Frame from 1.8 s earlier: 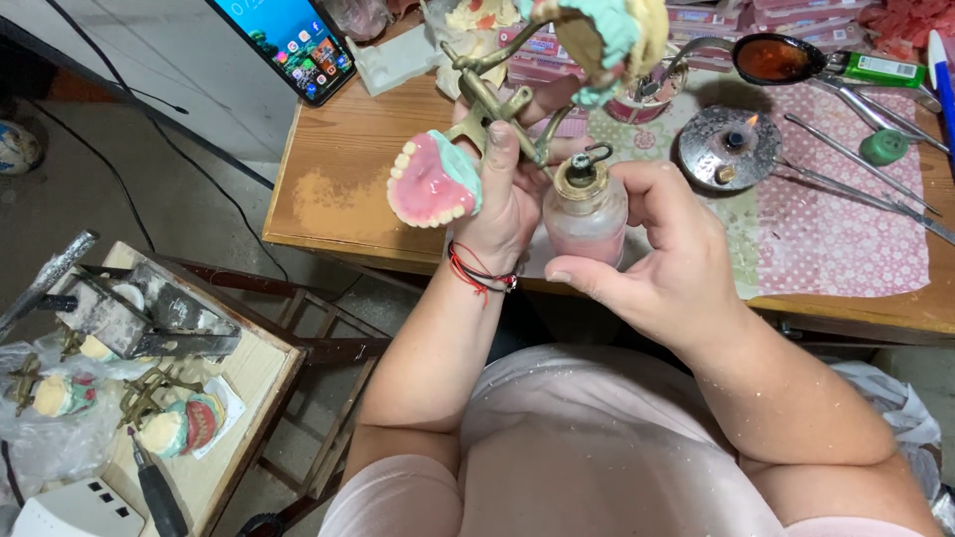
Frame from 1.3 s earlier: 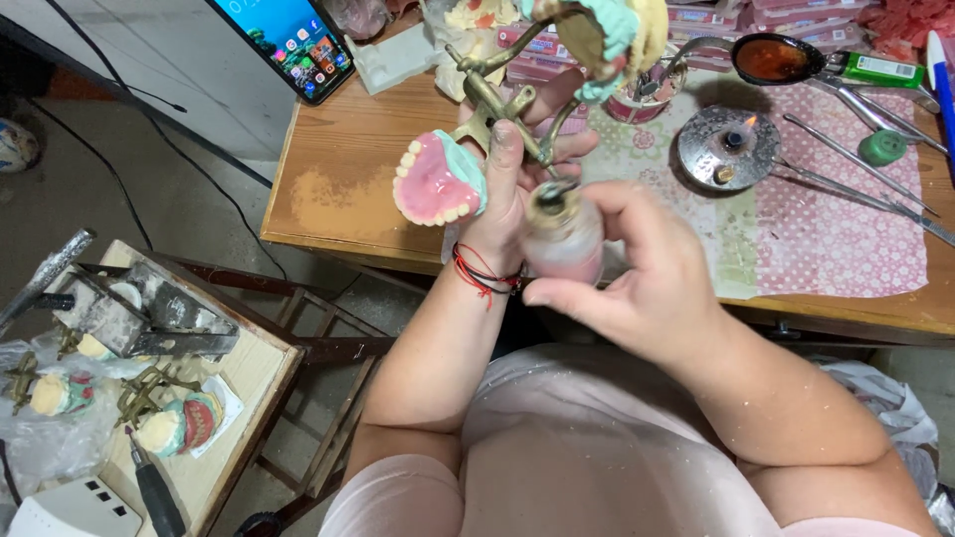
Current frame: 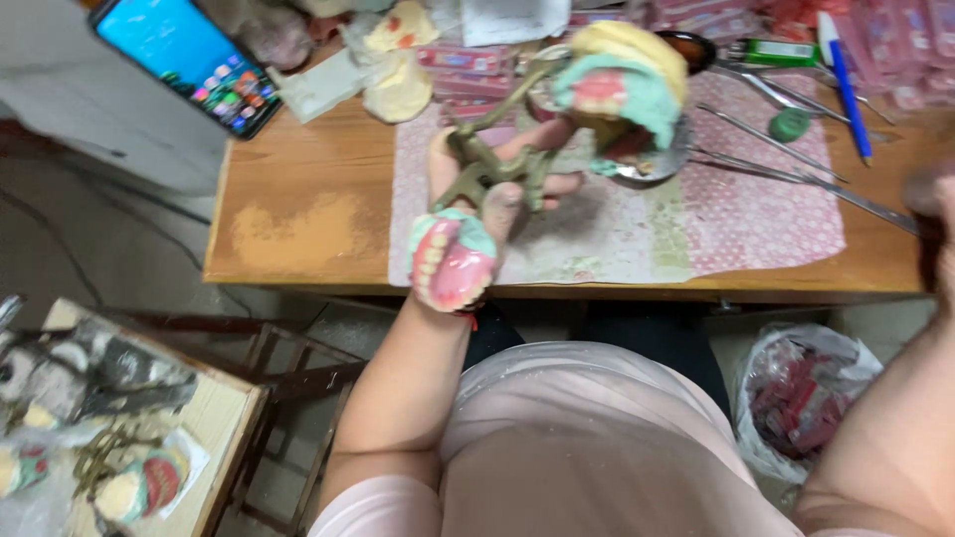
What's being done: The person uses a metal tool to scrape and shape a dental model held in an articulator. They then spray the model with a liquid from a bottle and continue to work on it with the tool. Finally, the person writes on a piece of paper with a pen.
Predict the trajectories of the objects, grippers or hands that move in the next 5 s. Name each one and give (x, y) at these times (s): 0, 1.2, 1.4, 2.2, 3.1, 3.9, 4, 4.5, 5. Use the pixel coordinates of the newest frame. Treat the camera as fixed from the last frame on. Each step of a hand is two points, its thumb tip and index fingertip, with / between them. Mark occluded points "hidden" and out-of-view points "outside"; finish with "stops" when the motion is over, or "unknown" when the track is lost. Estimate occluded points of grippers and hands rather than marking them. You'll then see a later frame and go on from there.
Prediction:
brass articulator with dental models: (522, 157) (509, 144) (508, 150) (507, 155) (500, 157) (468, 143) stops
plastic bottle of pink liquid with nozzle: (934, 191) (945, 171) stops
metal wax carving tool: (761, 167) (776, 213) (779, 221) (556, 283) (559, 279) (780, 164) (786, 122) (789, 126) (802, 161)
left hand: (520, 184)/(496, 109) (503, 163)/(474, 135) (503, 170)/(476, 141) (510, 180)/(501, 125) (501, 183)/(480, 148) (470, 162)/(444, 123) (460, 159)/(435, 138) (465, 160)/(435, 127) (464, 158)/(433, 126)
right hand: (927, 186)/(943, 189) (793, 187)/(769, 169) (742, 204)/(762, 204) (561, 287)/(532, 284) (566, 285)/(539, 275) (770, 141)/(763, 140) (775, 109)/(775, 104) (769, 124)/(762, 109) (816, 179)/(784, 147)

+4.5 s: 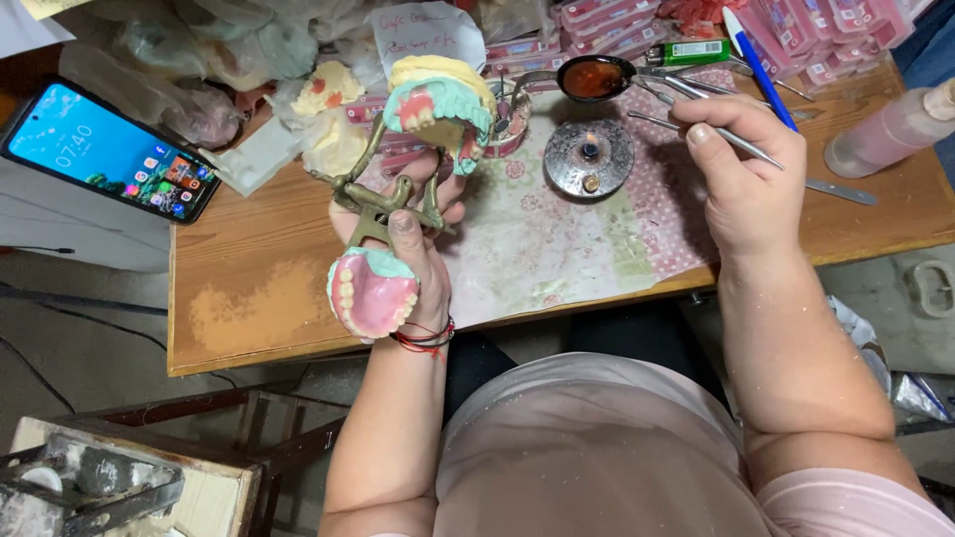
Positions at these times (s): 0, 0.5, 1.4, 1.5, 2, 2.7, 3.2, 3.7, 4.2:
brass articulator with dental models: (400, 194) (398, 197) (399, 193) (401, 192) (434, 190) (389, 187) (177, 288) outside (12, 483)
plastic bottle of pink liquid with nozzle: (888, 134) (888, 134) (897, 126) (874, 131) (502, 302) (919, 116) (865, 112) stops
metal wax carving tool: (709, 124) (728, 154) (682, 179) stops
left hand: (401, 214)/(370, 182) (399, 212)/(367, 181) (404, 209)/(367, 191) (408, 209)/(381, 191) (427, 216)/(398, 184) (392, 207)/(360, 182) (165, 326)/(187, 282) outside outside
right hand: (690, 125)/(681, 111) (743, 170)/(710, 142) (841, 140)/(902, 115) (831, 140)/(834, 133) (490, 355)/(498, 259) (868, 132)/(949, 95) (763, 237)/(742, 225) (278, 328)/(310, 216) (241, 426)/(192, 392)

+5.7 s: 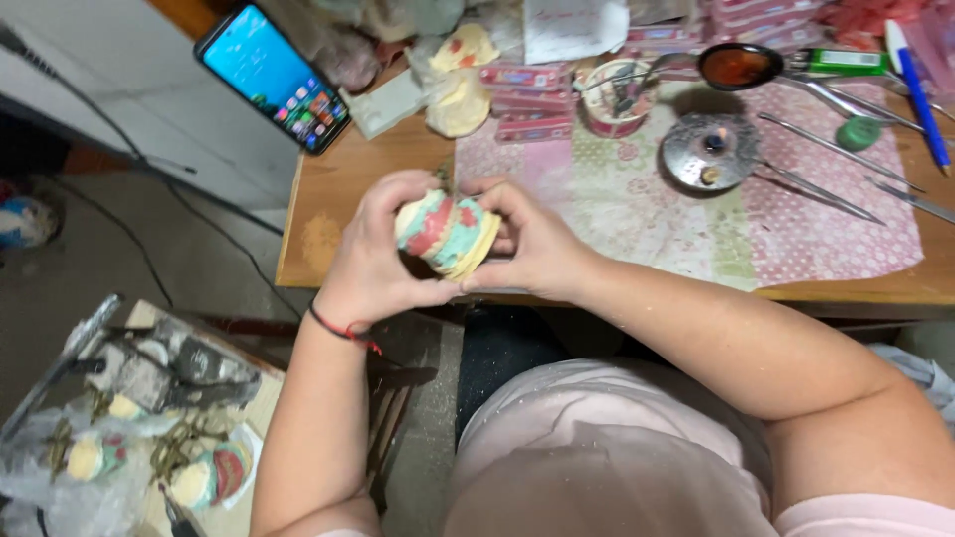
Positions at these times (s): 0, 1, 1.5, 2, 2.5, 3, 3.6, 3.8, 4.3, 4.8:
brass articulator with dental models: (446, 231) (303, 210) stops
sheet of paper with handwritten table: hidden outside outside outside outside (645, 407) (478, 221) (474, 210) (424, 193) (419, 191)
blue pen with white cap: (918, 94) (918, 94) (918, 94) (918, 94) (918, 94) (919, 62) outside (815, 195) (605, 169) (610, 206)
left hand: (469, 289)/(424, 193) (387, 248)/(358, 187) unknown
right hand: (460, 285)/(471, 212) (935, 342)/outside outside outside outside (937, 97)/outside (873, 118)/(901, 108) (671, 201)/(695, 199) (522, 193)/(529, 184) (535, 209)/(548, 214)

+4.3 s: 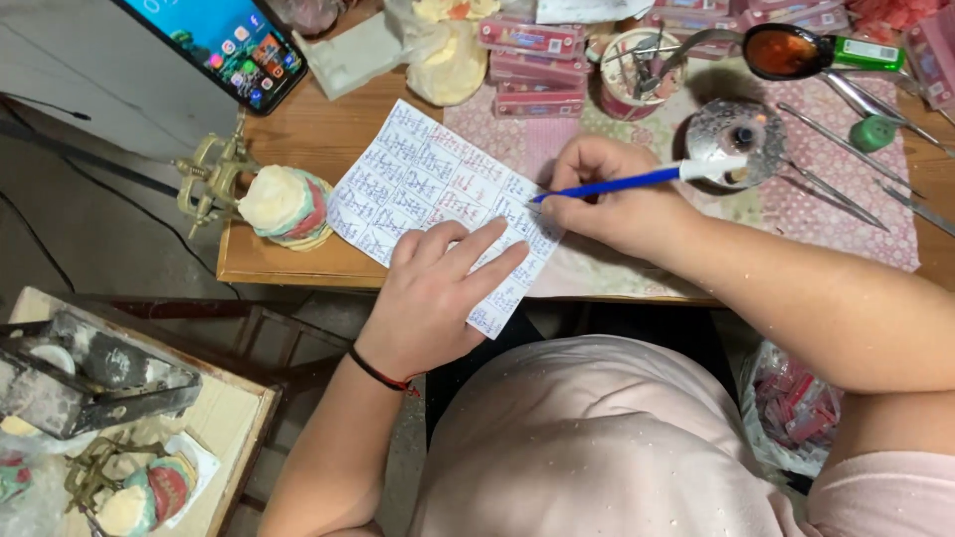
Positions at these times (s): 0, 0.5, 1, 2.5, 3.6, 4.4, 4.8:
blue pen with white cap: (639, 180) (640, 221) (646, 219) (651, 227) (659, 234) stops
left hand: (471, 295)/(526, 245) (486, 300)/(531, 239) (476, 317)/(531, 242) (479, 317)/(530, 245) (480, 311)/(528, 243) stops
right hand: (542, 200)/(550, 191) (552, 218)/(569, 225) (556, 215)/(578, 222) (557, 217)/(581, 228) (561, 224)/(585, 236) (564, 220)/(588, 231) (566, 218)/(590, 229)

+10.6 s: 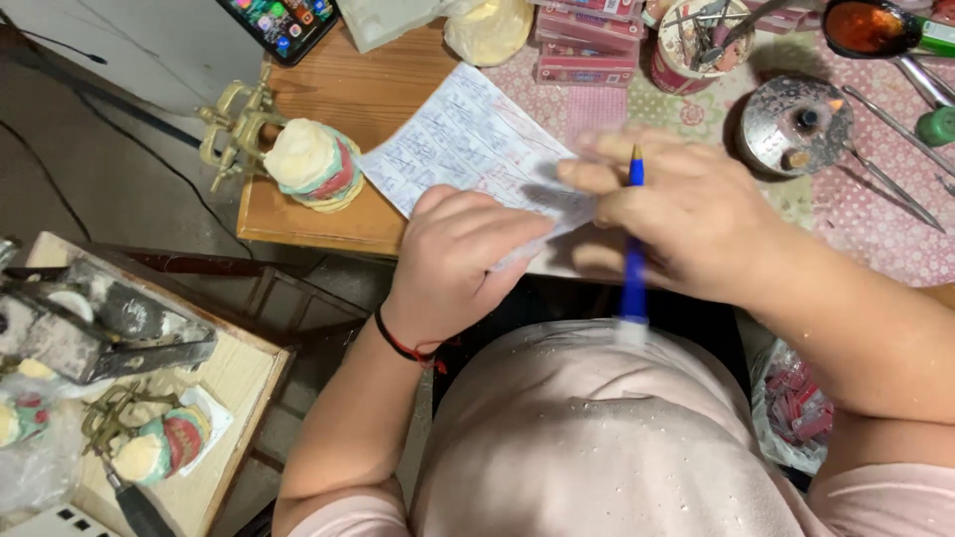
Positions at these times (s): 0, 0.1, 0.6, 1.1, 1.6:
sheet of paper with handwritten table: (477, 161) (499, 169) (688, 215) (926, 412) outside
blue pen with white cap: (634, 246) (667, 258) (913, 338) outside outside
left hand: (531, 239)/(549, 228) (553, 235)/(555, 208) (554, 278)/(498, 170) (771, 384)/(780, 354) (654, 285)/(648, 266)
right hand: (575, 264)/(597, 213) (587, 242)/(636, 231) (800, 250)/(885, 276) outside outside

